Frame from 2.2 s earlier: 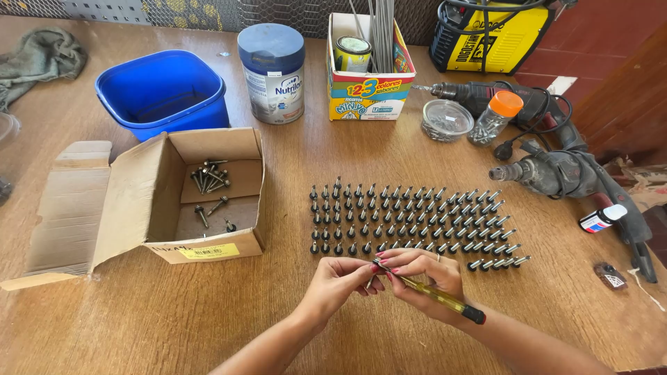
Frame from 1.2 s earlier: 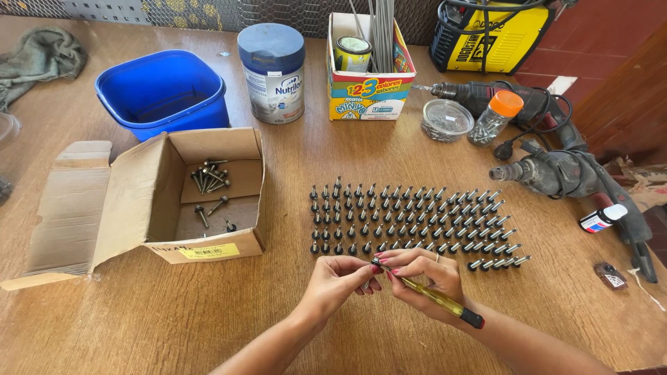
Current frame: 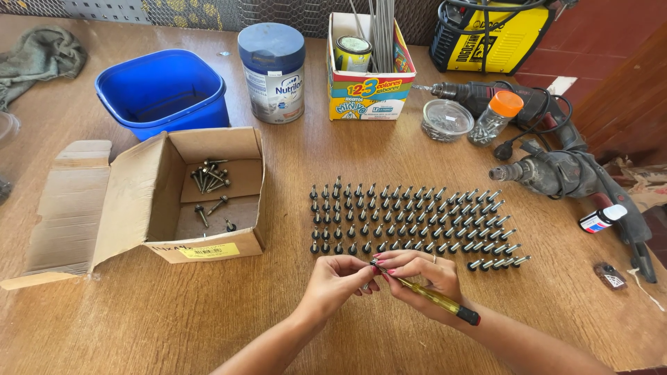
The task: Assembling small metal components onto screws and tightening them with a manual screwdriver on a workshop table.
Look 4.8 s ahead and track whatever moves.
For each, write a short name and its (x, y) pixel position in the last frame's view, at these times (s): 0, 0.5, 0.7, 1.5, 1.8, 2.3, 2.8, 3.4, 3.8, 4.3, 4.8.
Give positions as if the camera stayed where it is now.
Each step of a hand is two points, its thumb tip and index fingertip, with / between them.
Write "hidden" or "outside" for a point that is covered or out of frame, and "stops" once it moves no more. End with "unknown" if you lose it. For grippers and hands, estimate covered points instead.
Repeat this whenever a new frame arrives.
yellow-handled screwdriver: (434, 296) (436, 294) (437, 296) (439, 296) (438, 296) (436, 296) (434, 296) (441, 292) (444, 272) (438, 279) (438, 287)
left hand: (377, 267)/(378, 275) (374, 266)/(379, 268) (376, 266)/(379, 269) (373, 265)/(382, 270) (374, 266)/(383, 270) (377, 268)/(381, 268) (380, 272)/(382, 271) (386, 278)/(384, 270) (375, 263)/(383, 265) (376, 266)/(384, 267) (385, 278)/(387, 278)
right hand: (385, 282)/(393, 278) (388, 278)/(397, 277) (389, 281)/(399, 278) (391, 278)/(401, 277) (390, 279)/(400, 278) (389, 279)/(398, 277) (388, 280)/(395, 279) (392, 272)/(397, 270) (398, 263)/(397, 252) (394, 276)/(392, 268) (393, 281)/(392, 275)

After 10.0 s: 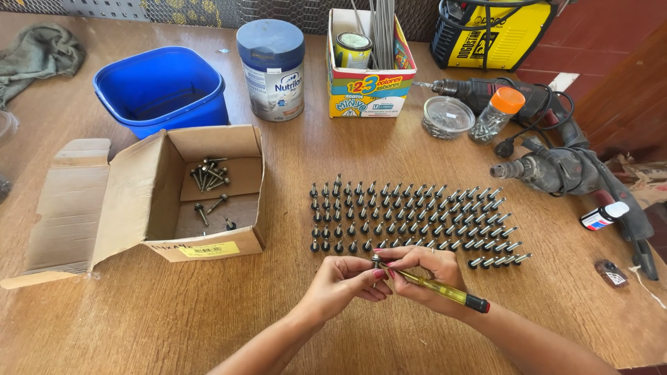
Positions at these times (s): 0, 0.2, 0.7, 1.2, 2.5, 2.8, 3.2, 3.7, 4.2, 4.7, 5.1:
left hand: (380, 272)/(388, 277) (379, 270)/(391, 279) (378, 269)/(387, 282) (376, 266)/(389, 275) (378, 275)/(389, 284) (386, 280)/(387, 273) (381, 272)/(388, 271) (384, 274)/(392, 274) (382, 274)/(386, 264) (387, 277)/(389, 264) (383, 271)/(394, 269)
right hand: (391, 277)/(391, 271) (390, 277)/(391, 271) (393, 276)/(393, 271) (412, 249)/(394, 235) (387, 274)/(380, 253) (387, 269)/(383, 259) (397, 260)/(383, 251) (391, 269)/(389, 253) (390, 263)/(381, 258) (388, 275)/(384, 255) (396, 263)/(390, 255)

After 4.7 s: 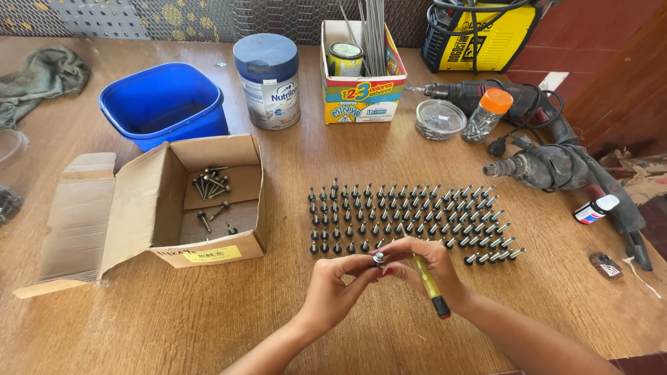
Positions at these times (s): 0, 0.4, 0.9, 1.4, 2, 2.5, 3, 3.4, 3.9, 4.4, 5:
yellow-handled screwdriver: (425, 277) (424, 278) (415, 288) (420, 293) (422, 287) (418, 291) (415, 292) (418, 284) (416, 283) (415, 288) (406, 293)
hex-head screw with washer: (378, 261) (378, 268) (376, 269) (378, 276) (381, 276) (378, 275) (379, 271) (380, 269) (360, 254) (257, 187) hidden
left hand: (382, 275)/(384, 262) (378, 269)/(389, 268) (391, 285)/(386, 288) (382, 279)/(393, 289) (383, 278)/(397, 289) (383, 284)/(395, 290) (377, 277)/(373, 277) (375, 273)/(379, 258) (351, 249)/(361, 232) (253, 195)/(256, 187) (197, 187)/(205, 191)
right hand: (383, 273)/(379, 254) (391, 261)/(385, 254) (381, 271)/(377, 259) (387, 271)/(378, 259) (385, 269)/(376, 260) (387, 271)/(380, 260) (376, 284)/(371, 265) (378, 289)/(378, 255) (387, 265)/(378, 254) (385, 268)/(377, 259) (374, 278)/(369, 267)

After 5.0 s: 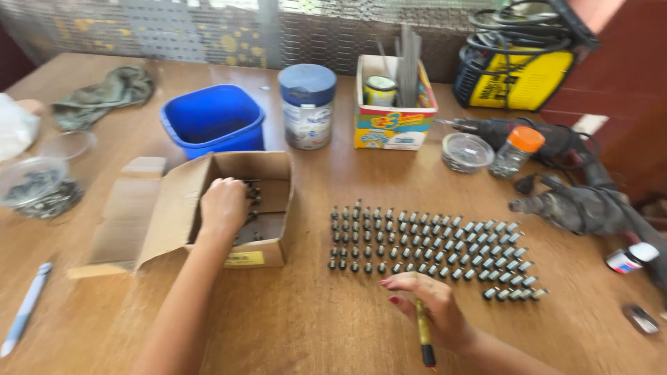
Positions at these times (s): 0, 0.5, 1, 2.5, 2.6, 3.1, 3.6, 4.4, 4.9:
yellow-handled screwdriver: (422, 321) (452, 328) (521, 315) (439, 310) (441, 301) (441, 310) (440, 318) stops
hex-head screw with washer: (492, 293) (492, 293) (495, 296) (372, 266) (373, 267) (379, 279) (379, 288) stops
left hand: (234, 196)/(240, 201) (281, 192)/(269, 172) (403, 300)/(405, 266) (372, 266)/(380, 267) (373, 265)/(382, 267) (379, 277)/(386, 282) (383, 280)/(392, 288) stops
right hand: (391, 302)/(387, 289) (417, 304)/(414, 281) (500, 304)/(498, 286) (415, 276)/(398, 265) (412, 274)/(406, 258) (399, 291)/(405, 286) (397, 297)/(406, 297) stops

